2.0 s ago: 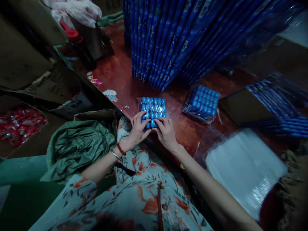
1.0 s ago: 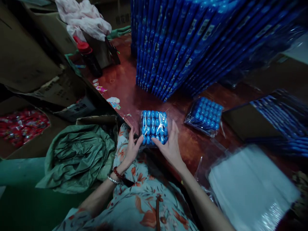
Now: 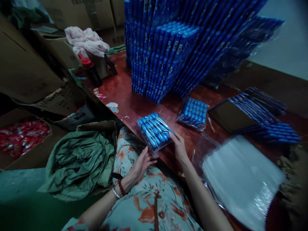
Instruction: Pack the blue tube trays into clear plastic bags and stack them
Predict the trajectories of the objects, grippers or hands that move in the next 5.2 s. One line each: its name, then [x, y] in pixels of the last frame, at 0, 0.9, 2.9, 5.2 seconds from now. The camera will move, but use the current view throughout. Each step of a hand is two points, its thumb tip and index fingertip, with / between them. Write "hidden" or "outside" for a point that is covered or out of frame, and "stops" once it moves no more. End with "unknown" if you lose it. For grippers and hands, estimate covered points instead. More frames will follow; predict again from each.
bagged tray of blue tubes: [154, 132] [143, 126] [149, 130] [166, 138]
left hand: [148, 147]/[155, 148] [129, 127]/[140, 135] unknown
right hand: [168, 133]/[166, 129] [163, 134]/[160, 123] [160, 149]/[156, 149] [179, 156]/[175, 168]

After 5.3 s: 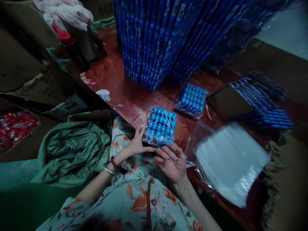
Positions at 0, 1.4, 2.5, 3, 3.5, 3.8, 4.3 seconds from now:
bagged tray of blue tubes: [160, 127] [160, 122] [162, 119] [162, 118] [163, 117] [162, 115] [161, 114]
left hand: [155, 149]/[148, 123] [157, 126]/[155, 128] [153, 134]/[154, 119] [152, 135]/[155, 120] [149, 132]/[152, 117] stops
right hand: [174, 142]/[169, 153] [162, 138]/[156, 134] [162, 135]/[163, 137] [156, 130]/[161, 134] [158, 129]/[157, 130] [157, 130]/[159, 133] [159, 132]/[150, 132]

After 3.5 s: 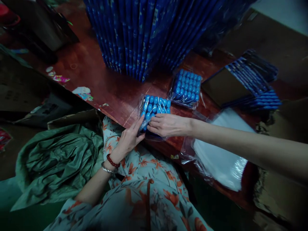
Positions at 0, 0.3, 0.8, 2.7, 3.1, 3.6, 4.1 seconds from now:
bagged tray of blue tubes: [155, 114] [155, 112] [154, 112] [147, 126] [143, 132] [142, 129] [145, 132]
left hand: [143, 133]/[144, 116] [142, 131]/[144, 114] [142, 132]/[143, 114] [130, 153]/[122, 143] [125, 159]/[122, 147] [130, 152]/[129, 149] [128, 154]/[130, 151]
right hand: [151, 130]/[150, 129] [151, 131]/[153, 132] [153, 134]/[143, 135] [151, 158]/[149, 163] [147, 165]/[150, 162] [145, 159]/[141, 157] [150, 153]/[151, 160]

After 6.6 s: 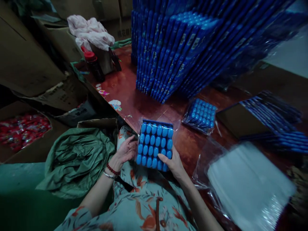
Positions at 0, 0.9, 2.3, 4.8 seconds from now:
bagged tray of blue tubes: [155, 145] [192, 138] [230, 103] hidden
bagged tray of blue tubes: [201, 116] [201, 116] [203, 122] hidden
right hand: [158, 152]/[162, 137] [193, 147]/[192, 133] [245, 105]/[226, 102] unknown

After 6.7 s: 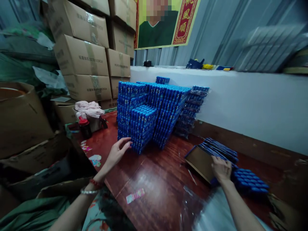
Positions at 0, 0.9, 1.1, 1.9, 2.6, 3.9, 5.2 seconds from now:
blue-edged cardboard tray: [201, 164] [148, 191] [145, 187] [144, 196] [141, 209] stops
block of blue tubes: [144, 115] [145, 115] [144, 116] [146, 181] [141, 195] [142, 199] [142, 199]
left hand: [132, 143]/[131, 137] [149, 120]/[133, 107] [148, 121]/[132, 109] [150, 207]/[134, 183] [142, 203]/[143, 185] [181, 222]/outside outside/[184, 227]
right hand: [214, 161]/[210, 159] [161, 182]/[158, 176] [156, 178]/[159, 174] unknown

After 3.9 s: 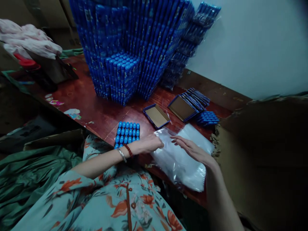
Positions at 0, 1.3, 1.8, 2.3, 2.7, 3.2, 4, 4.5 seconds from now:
blue-edged cardboard tray: [128, 142] [128, 142] [128, 142] [128, 142] [128, 142] [128, 142] [128, 142] [127, 161]
block of blue tubes: [128, 135] [128, 135] [128, 135] [128, 135] [128, 135] [128, 135] [128, 135] [128, 156]
clear plastic bag: [169, 156] [174, 156] [156, 149] [131, 130] [124, 123] [128, 121] [129, 106] [131, 126]
left hand: [158, 145]/[158, 150] [157, 156]/[160, 147] [144, 148]/[146, 141] [118, 137]/[117, 134] [123, 143]/[127, 129] [119, 137]/[120, 137] [111, 115]/[111, 114] [117, 140]/[120, 140]
right hand: [175, 142]/[170, 139] [176, 148]/[178, 140] [179, 146]/[180, 140] [131, 163]/[130, 147] [131, 132]/[129, 133] [143, 125]/[140, 127] [138, 114]/[140, 111] [142, 135]/[141, 138]

